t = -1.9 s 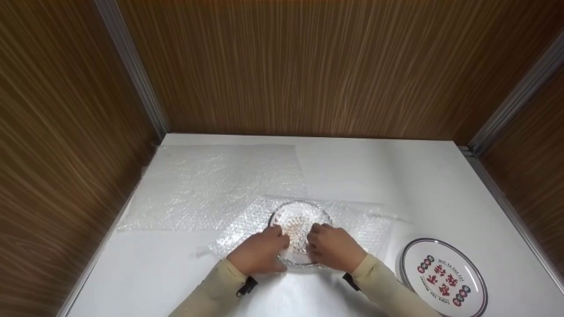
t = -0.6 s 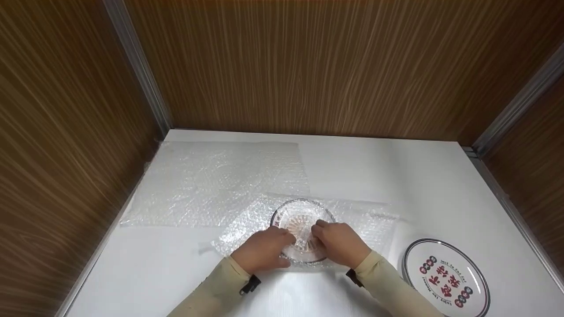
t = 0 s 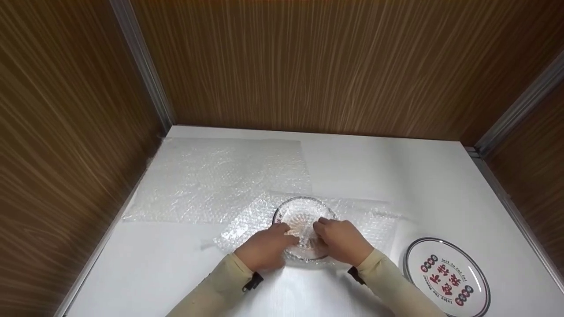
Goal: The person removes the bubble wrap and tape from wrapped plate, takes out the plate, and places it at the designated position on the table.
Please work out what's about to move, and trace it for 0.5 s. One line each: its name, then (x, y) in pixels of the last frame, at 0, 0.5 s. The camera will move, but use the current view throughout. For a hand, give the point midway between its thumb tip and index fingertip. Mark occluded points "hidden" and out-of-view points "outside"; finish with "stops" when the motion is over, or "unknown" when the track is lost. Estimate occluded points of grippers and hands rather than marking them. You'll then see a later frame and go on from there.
right hand: (325, 237) (330, 221)

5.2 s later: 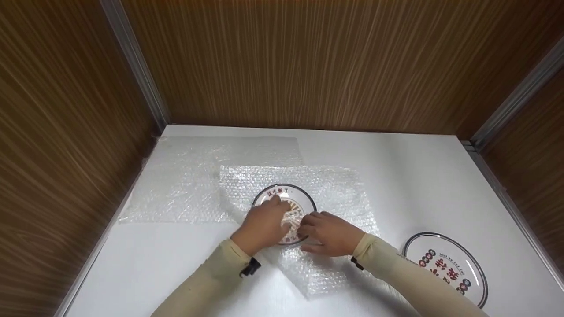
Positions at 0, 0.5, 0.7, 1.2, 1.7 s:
left hand: (292, 211) (304, 236) (306, 234) (308, 232) (310, 227)
right hand: (305, 238) (319, 218) (340, 201) (342, 208) (342, 208)

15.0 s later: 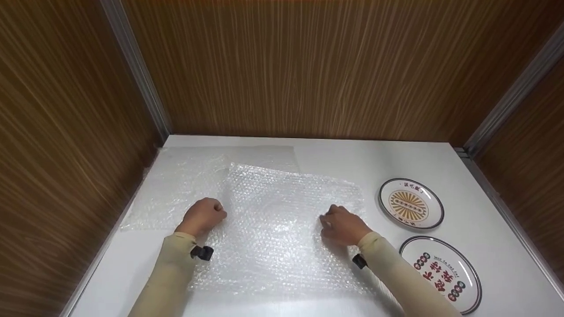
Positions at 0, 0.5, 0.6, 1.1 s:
clear bubble wrap sheet: (289, 230) (293, 230) (292, 230) (267, 217)
left hand: (224, 214) (242, 212) (243, 209) (207, 188)

